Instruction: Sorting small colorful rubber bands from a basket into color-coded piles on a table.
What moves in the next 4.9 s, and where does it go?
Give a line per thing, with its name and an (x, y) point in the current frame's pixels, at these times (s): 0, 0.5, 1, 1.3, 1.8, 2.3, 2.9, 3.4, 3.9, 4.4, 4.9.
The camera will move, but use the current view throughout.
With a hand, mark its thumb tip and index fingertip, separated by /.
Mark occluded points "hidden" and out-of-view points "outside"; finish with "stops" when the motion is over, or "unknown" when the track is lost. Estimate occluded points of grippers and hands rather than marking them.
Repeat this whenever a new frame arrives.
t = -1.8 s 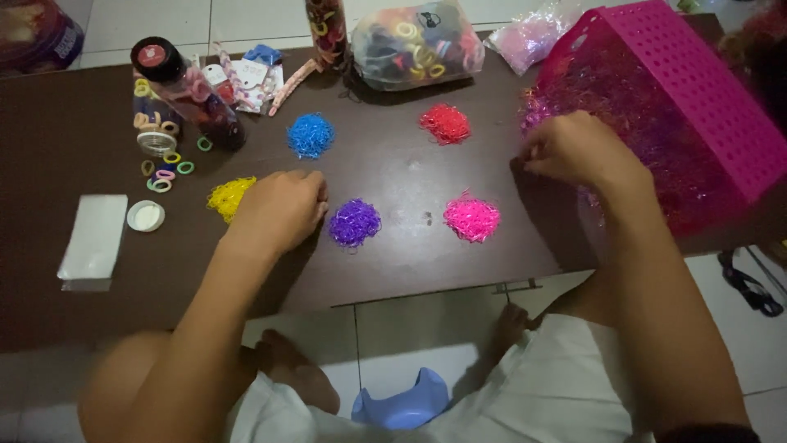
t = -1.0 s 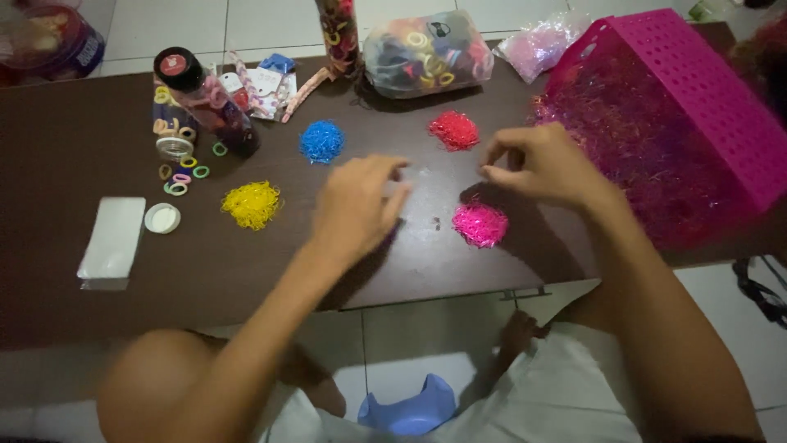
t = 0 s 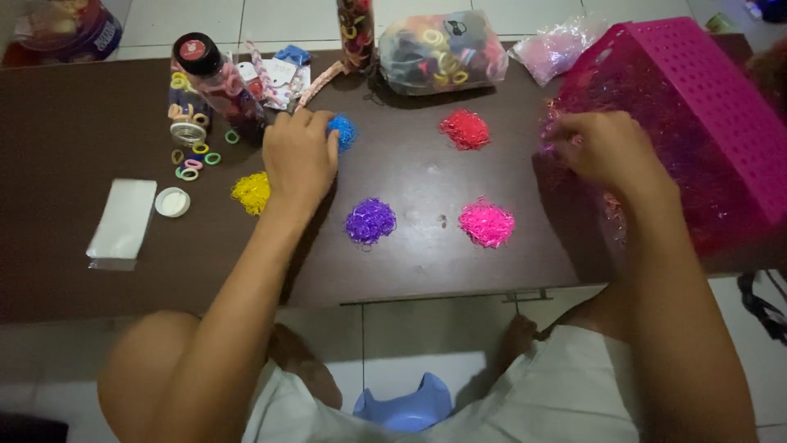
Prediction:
left hand: (334, 133)/(329, 116) (402, 218)/(392, 184) (393, 214)/(387, 187) (403, 216)/(389, 189) (403, 218)/(388, 190) (403, 219)/(387, 191) (404, 220)/(388, 193) (408, 221)/(379, 204) (402, 229)/(381, 204) stops
right hand: (555, 149)/(546, 138) (547, 172)/(537, 160) (525, 180)/(525, 170) (545, 170)/(539, 157) (542, 173)/(536, 158) (534, 164)/(544, 148) (484, 150)/(489, 135) (508, 123)/(490, 109) (567, 164)/(559, 163) (544, 167)/(546, 160) (549, 155)/(546, 144)

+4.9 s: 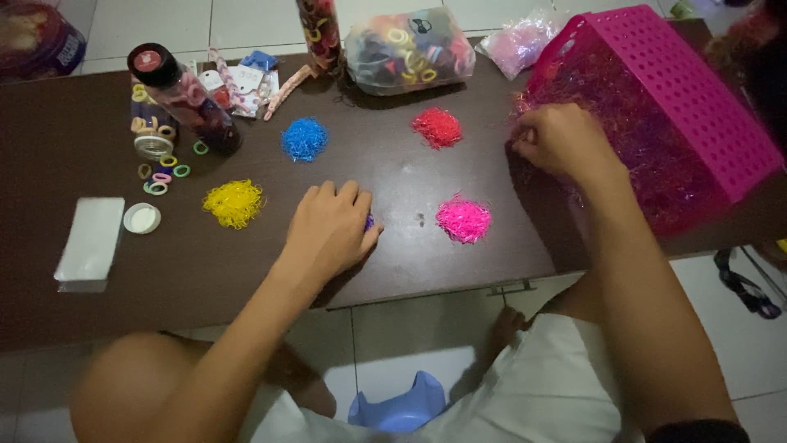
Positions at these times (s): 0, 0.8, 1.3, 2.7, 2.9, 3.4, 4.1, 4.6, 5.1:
left hand: (381, 226)/(363, 206) (379, 226)/(365, 202) (364, 196)/(355, 189) (302, 395)/(276, 393) (347, 230)/(344, 212) (381, 220)/(379, 214) (376, 223)/(360, 183) (382, 236)/(375, 193) (390, 250)/(374, 188)
right hand: (523, 147)/(519, 136) (515, 156)/(514, 148) (488, 171)/(478, 173) (496, 123)/(503, 119) (459, 161)/(458, 149) (392, 212)/(389, 187) (471, 154)/(469, 151) (462, 169)/(464, 160) (566, 118)/(550, 100)

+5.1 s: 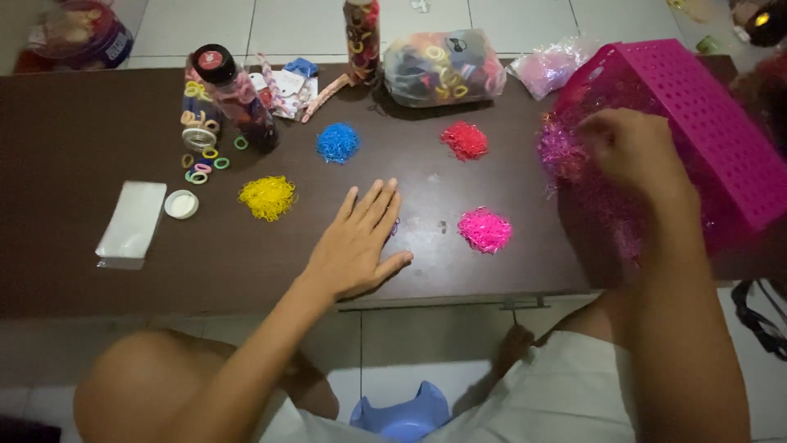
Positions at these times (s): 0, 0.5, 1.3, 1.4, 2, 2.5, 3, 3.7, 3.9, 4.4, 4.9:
left hand: (412, 256)/(402, 195) (413, 256)/(403, 199) (410, 251)/(398, 191) (410, 250)/(398, 192) (410, 249)/(398, 194) (424, 237)/(420, 232) (412, 230)/(413, 232) (412, 230)/(413, 231) (415, 229)/(416, 231) (416, 227)/(418, 233) (418, 224)/(419, 227)
right hand: (592, 143)/(577, 126) (573, 176)/(562, 172) (552, 194)/(542, 188) (555, 190)/(546, 187) (564, 182)/(555, 173) (439, 239)/(434, 229) (425, 234)/(428, 222) (419, 236)/(419, 235) (422, 245)/(424, 238) (425, 232)/(428, 231) (422, 224)/(425, 221)

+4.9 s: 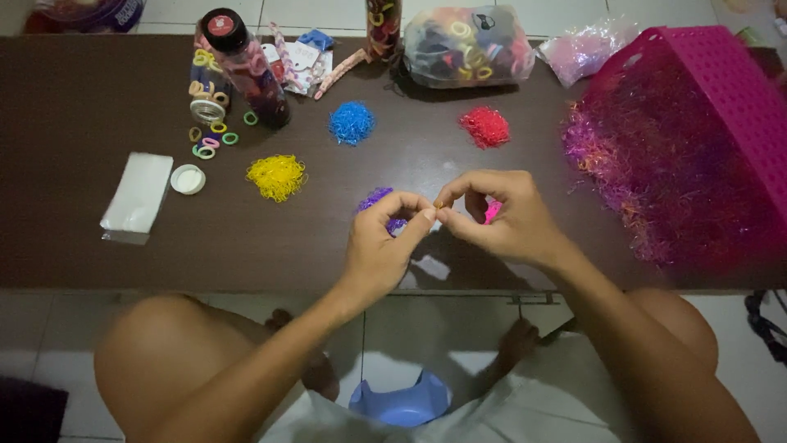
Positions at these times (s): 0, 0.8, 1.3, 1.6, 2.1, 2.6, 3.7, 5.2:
small yellow rubber band: (438, 207) (432, 207) (439, 204) (444, 209) (440, 223) (441, 214) (432, 204) (445, 206)
left hand: (433, 212)/(434, 215) (423, 207)/(428, 214) (436, 208)/(433, 204) (444, 214)/(443, 208) (439, 216)/(434, 217) (432, 203)/(431, 209) (422, 192)/(431, 201) (437, 205)/(437, 208)
right hand: (438, 213)/(441, 209) (437, 210)/(438, 212) (439, 207)/(439, 209) (441, 214)/(443, 216) (443, 220)/(448, 227) (448, 222)/(456, 230) (433, 215)/(434, 208) (450, 211)/(451, 212)

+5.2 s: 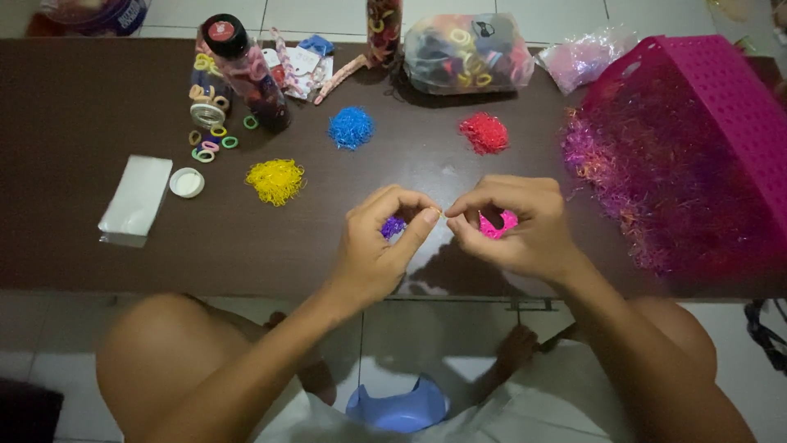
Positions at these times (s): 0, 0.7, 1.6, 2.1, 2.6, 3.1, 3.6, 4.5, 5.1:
small yellow rubber band: (443, 213) (441, 212) (445, 219) (417, 192) (409, 190) (432, 204) (432, 206) (433, 209) (431, 222)
left hand: (435, 211)/(435, 214) (433, 204)/(438, 207) (436, 213)/(437, 217) (408, 185)/(414, 193) (399, 178)/(407, 184) (426, 196)/(432, 199) (425, 204)/(425, 205) (427, 209)/(426, 210) (428, 215)/(425, 221)
right hand: (448, 218)/(449, 219) (446, 215)/(444, 220) (451, 222)/(453, 225) (459, 213)/(460, 222) (459, 220)/(466, 224) (438, 212)/(438, 207) (446, 197)/(444, 200) (439, 207)/(440, 190) (434, 224)/(437, 224)

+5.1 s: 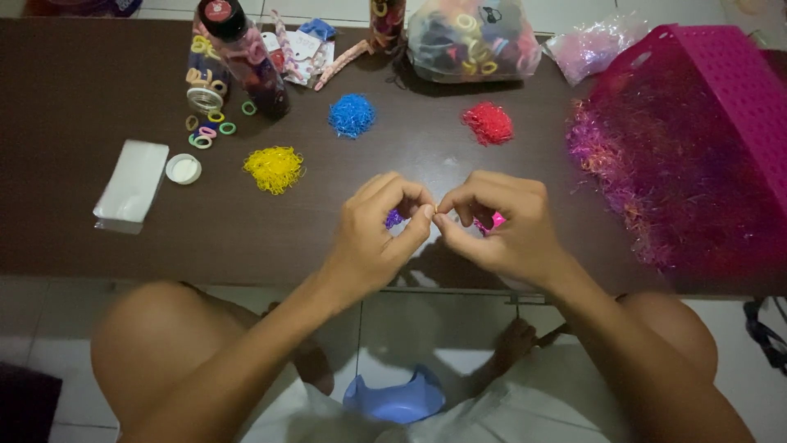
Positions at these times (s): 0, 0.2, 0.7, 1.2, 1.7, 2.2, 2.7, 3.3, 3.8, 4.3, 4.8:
small yellow rubber band: (434, 213) (438, 212) (435, 205) (271, 153) hidden hidden hidden hidden hidden hidden hidden
left hand: (431, 205)/(428, 212) (433, 206)/(431, 211) (435, 204)/(429, 218) (265, 154)/(268, 153) (259, 157)/(253, 162) (230, 125)/(231, 103) (310, 148)/(302, 117) (304, 164)/(281, 155) stops
right hand: (437, 215)/(440, 214) (437, 215)/(443, 215) (432, 214)/(440, 202) (528, 132)/(535, 133) (613, 137)/(601, 130) (585, 149)/(580, 136) (575, 152)/(567, 144) (608, 152)/(597, 145) (594, 151)/(588, 145) (592, 154)/(588, 151) (592, 147)/(589, 146)

